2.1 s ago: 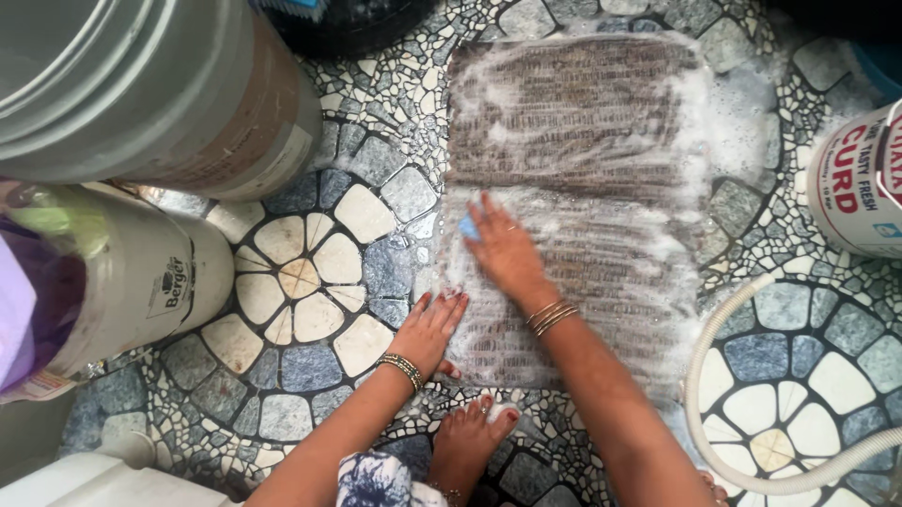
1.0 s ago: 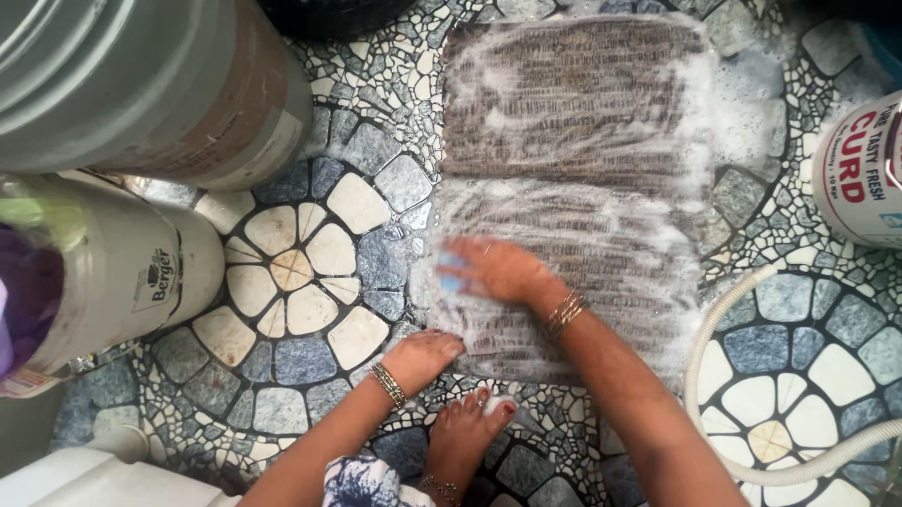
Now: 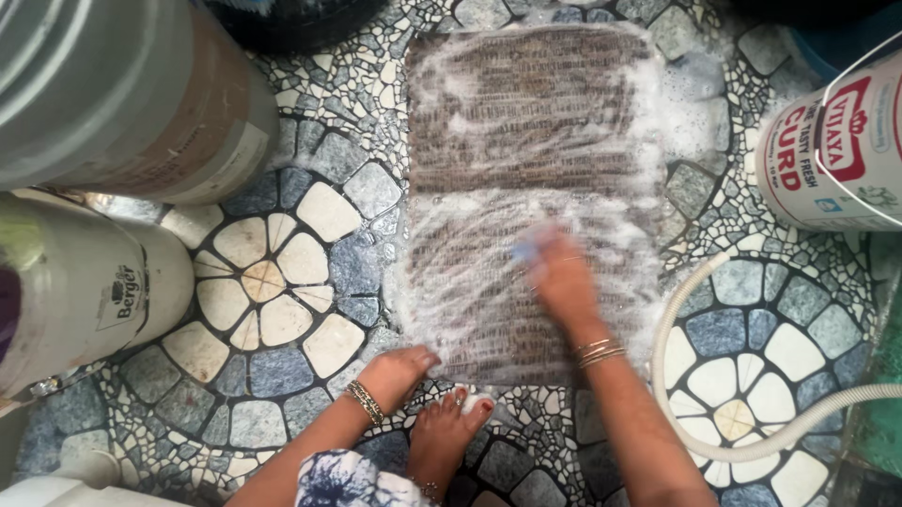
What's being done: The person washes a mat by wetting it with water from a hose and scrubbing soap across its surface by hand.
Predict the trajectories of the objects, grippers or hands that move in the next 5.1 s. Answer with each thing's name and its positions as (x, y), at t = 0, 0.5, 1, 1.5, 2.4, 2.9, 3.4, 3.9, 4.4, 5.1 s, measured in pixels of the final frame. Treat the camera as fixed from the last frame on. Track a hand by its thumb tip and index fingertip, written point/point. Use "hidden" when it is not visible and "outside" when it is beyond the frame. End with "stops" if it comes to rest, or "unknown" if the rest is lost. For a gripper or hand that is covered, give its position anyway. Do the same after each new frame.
brown ribbed mat: (533, 206) (522, 232) (518, 224) (516, 231) (506, 273) (509, 276) (519, 277) (511, 276) (504, 292) (512, 295)
light blue soap bar: (527, 252) (434, 303) (447, 274) (512, 240) (465, 267) (417, 265) (419, 242) (426, 227) (393, 276) (420, 282)
left hand: (415, 375)/(434, 362) (409, 382)/(424, 372) (430, 390)/(434, 372) (432, 404)/(431, 394) (410, 337)/(406, 336) (402, 357)/(399, 284) (405, 353)/(412, 296) (398, 329)/(418, 319) (405, 363)/(429, 356) (424, 398)/(448, 388)
right hand: (531, 266)/(520, 237) (441, 319)/(435, 289) (452, 279)/(453, 260) (502, 252)/(525, 226) (463, 276)/(469, 255) (425, 265)/(425, 236) (422, 263)/(397, 236) (435, 252)/(424, 226) (399, 286)/(394, 246) (430, 291)/(430, 263)

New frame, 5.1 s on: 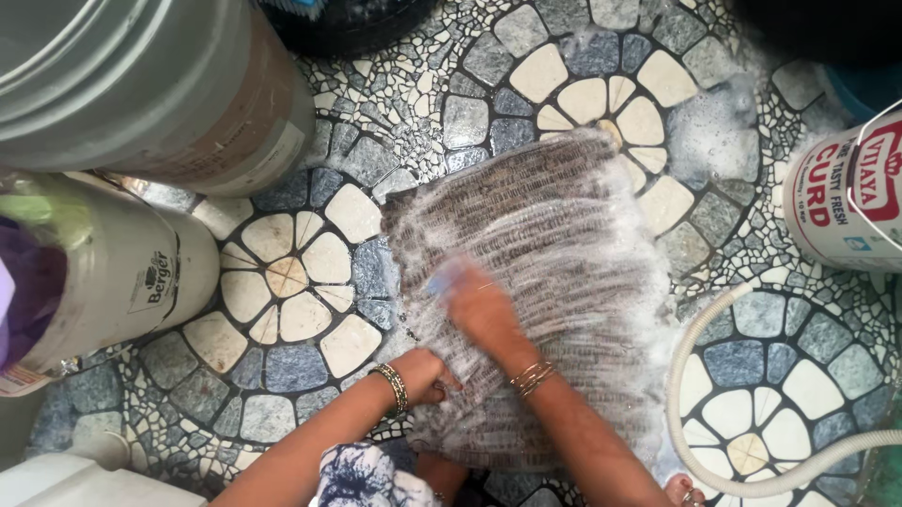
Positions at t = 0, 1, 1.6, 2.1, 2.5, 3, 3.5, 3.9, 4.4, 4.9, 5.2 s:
brown ribbed mat: (533, 303) (528, 309) (530, 306) (527, 307) (530, 312) (531, 310) (528, 308) (532, 304) (544, 290) (559, 249) (575, 254)
light blue soap bar: (441, 283) (595, 206) (547, 217) (518, 195) (392, 253) (435, 204) (555, 235) (540, 297) (551, 267) (569, 207) (467, 198)
left hand: (436, 397)/(459, 390) (439, 361)/(400, 262) (441, 363)/(414, 273) (439, 374)/(412, 295) (434, 371)/(416, 299) (436, 375)/(414, 295) (437, 353)/(421, 277) (420, 279)/(425, 244) (451, 364)/(411, 345) (464, 405)/(435, 385) (471, 380)/(457, 362)
right hand: (451, 293)/(452, 265) (584, 211)/(608, 188) (536, 225)/(559, 198) (523, 210)/(524, 182) (399, 272)/(377, 244) (431, 221)/(429, 192) (544, 251)/(551, 222) (513, 330)/(528, 282) (530, 286)/(542, 244) (563, 221)/(568, 186) (448, 211)/(482, 176)

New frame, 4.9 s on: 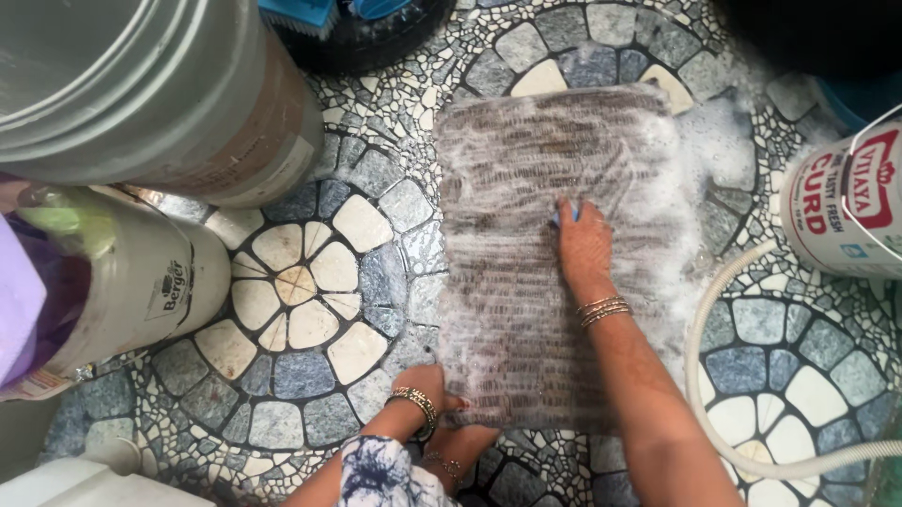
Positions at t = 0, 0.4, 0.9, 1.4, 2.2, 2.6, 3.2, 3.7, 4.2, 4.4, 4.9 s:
brown ribbed mat: (558, 256) (573, 261) (518, 260) (488, 112) (580, 185) (587, 206) stops
light blue soap bar: (567, 214) (468, 205) (580, 118) (570, 184) (556, 281) (493, 288) (478, 258) (488, 227) (574, 322) (570, 319) (565, 347)
left hand: (466, 408)/(437, 388) (473, 384)/(460, 368) (384, 292)/(390, 274) (494, 296)/(511, 258) (467, 330)/(477, 302) (482, 376)/(489, 344) (445, 364)/(444, 347) (452, 366)/(455, 339) (428, 359)/(433, 350) (425, 298)/(437, 290) (487, 344)/(471, 307)
right hand: (560, 227)/(565, 194) (450, 217)/(482, 185) (556, 118)/(555, 117) unknown

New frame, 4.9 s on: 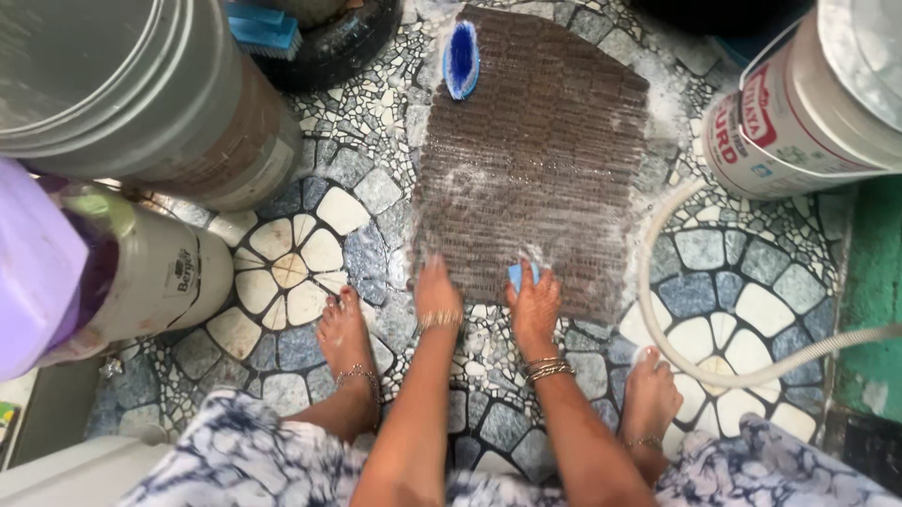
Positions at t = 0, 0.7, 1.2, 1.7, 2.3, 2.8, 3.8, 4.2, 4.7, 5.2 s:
light blue soap bar: (524, 276) (441, 244) (461, 200) (483, 230) (489, 236) (473, 204) (479, 159) (521, 140) (456, 147) (525, 151)
left hand: (455, 282)/(438, 250) (462, 301)/(415, 269) (460, 299)/(415, 270) (453, 295)/(415, 269) (490, 274)/(436, 225) (494, 287)/(436, 239) (496, 282)/(440, 215) stops
right hand: (506, 287)/(522, 259) (447, 253)/(443, 224) (445, 224)/(447, 205) (477, 239)/(491, 218) (503, 237)/(506, 218) (485, 215)/(479, 203) (471, 184)/(475, 162) (507, 160)/(521, 136) (451, 170)/(452, 133) (507, 171)/(519, 142)

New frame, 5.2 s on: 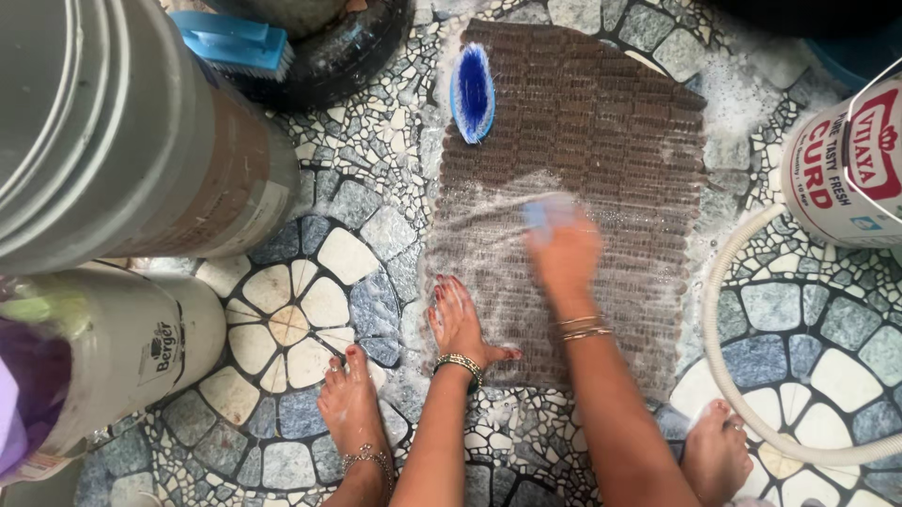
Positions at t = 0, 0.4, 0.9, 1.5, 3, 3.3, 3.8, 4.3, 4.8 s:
brown ribbed mat: (564, 211) (564, 211) (564, 211) (564, 211) (551, 222) (545, 236) (533, 241) stops
light blue soap bar: (547, 214) (473, 263) (506, 287) (496, 334) (550, 256) (527, 250) (482, 259) (442, 264) (417, 253)
left hand: (517, 359)/(448, 277) (507, 357)/(449, 276) (506, 366)/(450, 279) (484, 305)/(445, 275) (488, 372)/(473, 333) (494, 381)/(478, 341) (476, 348)/(454, 315) (476, 351)/(453, 320) (471, 351)/(448, 319)
right hand: (524, 238)/(540, 203) (486, 279)/(489, 261) (519, 303)/(532, 278) (506, 353)/(520, 327) (538, 280)/(555, 252) (523, 273)/(529, 255) (495, 270)/(494, 251) (464, 262)/(464, 246) (432, 254)/(424, 233)

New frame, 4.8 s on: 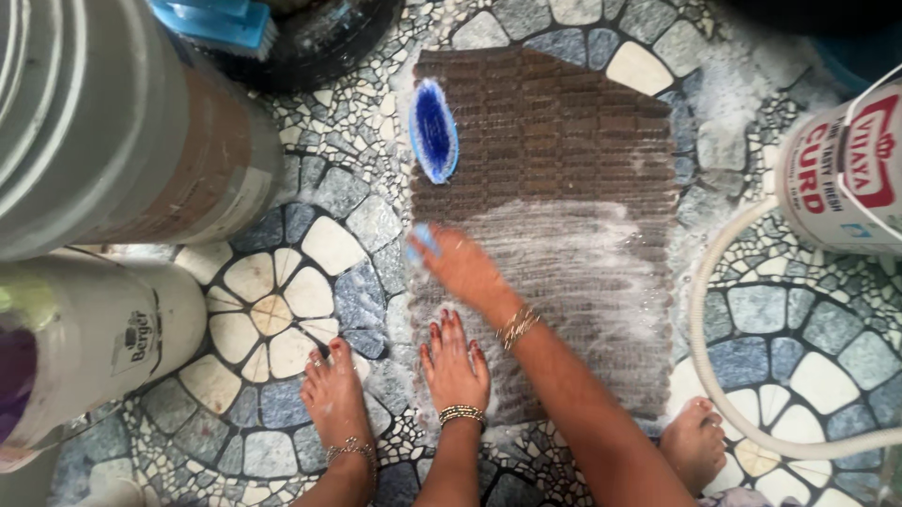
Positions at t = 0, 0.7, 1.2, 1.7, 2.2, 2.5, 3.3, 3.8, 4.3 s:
light blue soap bar: (421, 244) (444, 260) (431, 258) (429, 276) (438, 277) (607, 201) (426, 243) (484, 204) (503, 233)
oval blue scrub brush: (434, 131) (413, 127) (306, 208) stops
right hand: (437, 248)/(430, 225) (408, 172)/(424, 134) (439, 282)/(419, 241) (441, 280)/(417, 266) (449, 281)/(445, 262) (571, 210)/(588, 195) (428, 260)/(403, 246) (461, 226)/(461, 211) (496, 248)/(502, 227)

